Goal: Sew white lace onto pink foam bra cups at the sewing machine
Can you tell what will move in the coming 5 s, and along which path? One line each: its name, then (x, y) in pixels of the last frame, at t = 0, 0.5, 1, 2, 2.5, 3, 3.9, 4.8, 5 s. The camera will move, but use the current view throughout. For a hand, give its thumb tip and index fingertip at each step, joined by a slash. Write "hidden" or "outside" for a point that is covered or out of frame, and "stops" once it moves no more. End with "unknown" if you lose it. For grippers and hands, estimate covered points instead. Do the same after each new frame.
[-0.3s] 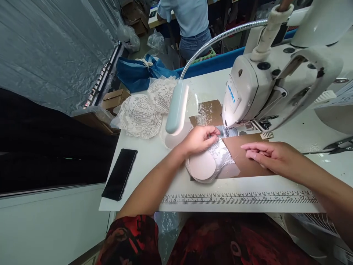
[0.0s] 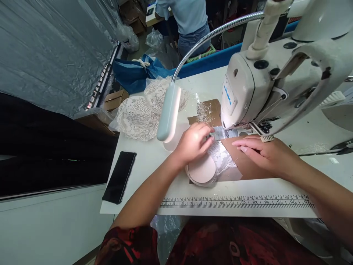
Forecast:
pink foam bra cups with white lace: (203, 162) (213, 158) (215, 149) (208, 138) (207, 132) (204, 128) (201, 124) (208, 122) (207, 122)
left hand: (215, 140)/(215, 137) (226, 164)/(226, 147) (223, 157)/(225, 139) (221, 151)/(225, 140) (217, 149)/(224, 140) (218, 146)/(224, 142) (212, 141)/(220, 134) stops
right hand: (243, 147)/(231, 146) (239, 150)/(227, 150) (238, 146)/(228, 143) (240, 149)/(228, 142) (241, 150)/(227, 145) (242, 150)/(227, 145) stops

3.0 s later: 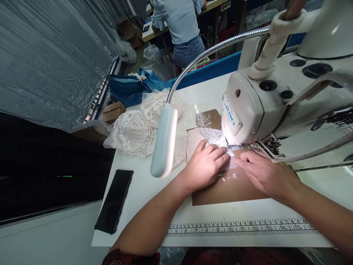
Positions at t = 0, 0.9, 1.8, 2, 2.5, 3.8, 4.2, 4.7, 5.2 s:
pink foam bra cups with white lace: (205, 141) (202, 137) (209, 134) (208, 135) (187, 146) (195, 174) (195, 172) (196, 182) (202, 190)
black thread snips: (349, 158) (349, 158) (349, 158) (349, 158) (349, 158) (349, 158) (349, 158) (304, 161) (268, 164)
left hand: (222, 161)/(228, 156) (215, 155)/(223, 147) (213, 155)/(221, 146) (214, 155)/(221, 146) (212, 156)/(219, 146) (230, 212)/(234, 194) (229, 212)/(234, 195) (190, 172)/(187, 150) (210, 178)/(211, 157)
right hand: (248, 164)/(231, 158) (245, 164)/(228, 156) (246, 164)/(229, 157) (246, 164)/(229, 157) (244, 162)/(230, 156) (247, 170)/(230, 166) (245, 174)/(232, 177) unknown

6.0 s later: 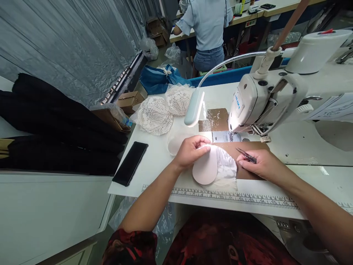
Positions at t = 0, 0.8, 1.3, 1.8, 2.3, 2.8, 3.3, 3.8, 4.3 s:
pink foam bra cups with white lace: (206, 162) (203, 170) (207, 176) (209, 177) (208, 167) (214, 177) (215, 174) (215, 176) (217, 173)
black thread snips: (247, 156) (240, 155) (245, 153) (241, 164) (300, 199) (236, 156) (241, 157) (242, 156) (237, 154)
left hand: (211, 150)/(210, 145) (201, 155)/(199, 149) (227, 159)/(228, 162) (225, 153)/(223, 159) (219, 154)/(219, 142) (230, 168)/(226, 163) (209, 166)/(205, 169) (220, 168)/(219, 146) (231, 164)/(226, 164)
right hand: (239, 160)/(242, 167) (233, 161)/(233, 166) (232, 158)/(232, 155) (233, 168)/(245, 177) (278, 203)/(279, 204) (225, 162)/(230, 169) (231, 162)/(234, 168) (231, 160)/(231, 165) (240, 155)/(230, 152)

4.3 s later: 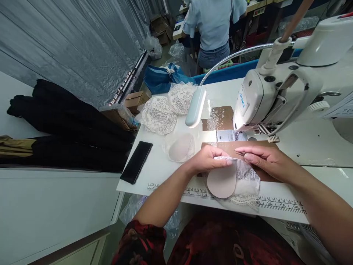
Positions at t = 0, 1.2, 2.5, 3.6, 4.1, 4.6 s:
pink foam bra cups with white lace: (221, 174) (217, 173) (218, 175) (221, 177) (225, 158) (225, 152)
black thread snips: (243, 154) (236, 159) (250, 167) (234, 156) (255, 153) (242, 157)
left hand: (235, 164)/(230, 165) (232, 161)/(231, 164) (223, 165)/(207, 171) (227, 164)/(229, 163) (228, 148)/(230, 146) (224, 138)/(228, 139)
right hand: (245, 156)/(235, 152) (240, 161)/(234, 160) (239, 171)/(245, 175) (231, 159)/(229, 159) (243, 152)/(254, 161) (248, 155)/(236, 149)

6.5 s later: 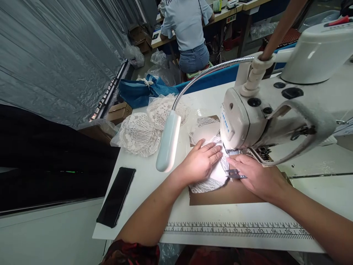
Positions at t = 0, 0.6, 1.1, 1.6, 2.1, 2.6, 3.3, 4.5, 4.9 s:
pink foam bra cups with white lace: (211, 156) (211, 165) (213, 176) (223, 201) (219, 207) (221, 205) (222, 211) (224, 208) (223, 207)
black thread snips: (236, 174) (240, 179) (239, 207) (260, 188) (220, 176) (228, 168) (220, 179) (222, 171) (224, 171)
left hand: (216, 162)/(223, 155) (213, 169)/(220, 159) (200, 151)/(203, 139) (202, 174)/(193, 179) (210, 184)/(210, 179) (211, 183)/(209, 178) (214, 185)/(212, 185) (206, 184)/(202, 166) (214, 180)/(212, 179)
right hand: (242, 170)/(227, 160) (248, 176)/(227, 164) (253, 201)/(232, 207) (243, 190)/(251, 196) (210, 181)/(220, 188) (216, 175)/(213, 167) (213, 182)/(212, 179) (214, 176)/(220, 183) (215, 175)/(221, 181)

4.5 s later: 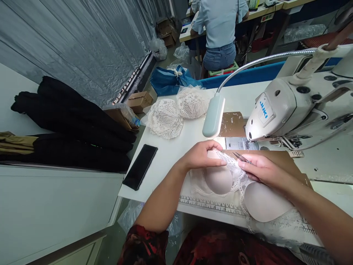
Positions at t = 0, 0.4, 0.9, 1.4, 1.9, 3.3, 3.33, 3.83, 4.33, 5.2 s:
pink foam bra cups with white lace: (240, 188) (240, 188) (240, 190) (241, 190) (243, 190) (243, 190) (244, 190) (247, 189) (248, 190) (245, 194)
black thread snips: (243, 158) (245, 158) (243, 162) (243, 161) (241, 161) (234, 158) (234, 158) (244, 159) (248, 160) (238, 164)
left hand: (227, 165)/(223, 152) (235, 163)/(231, 164) (236, 165)/(235, 163) (237, 166)/(231, 169) (228, 172)/(228, 165) (236, 162)/(236, 163) (236, 162)/(235, 164) (219, 138)/(230, 156) (208, 135)/(220, 151) (214, 160)/(209, 166)
right hand: (235, 161)/(238, 169) (237, 159)/(240, 167) (237, 163)/(231, 161) (236, 162)/(231, 161) (232, 163)/(235, 168) (236, 160)/(232, 159) (236, 160)/(233, 159) (234, 160)/(234, 162) (237, 161)/(237, 163) (233, 166)/(225, 154)

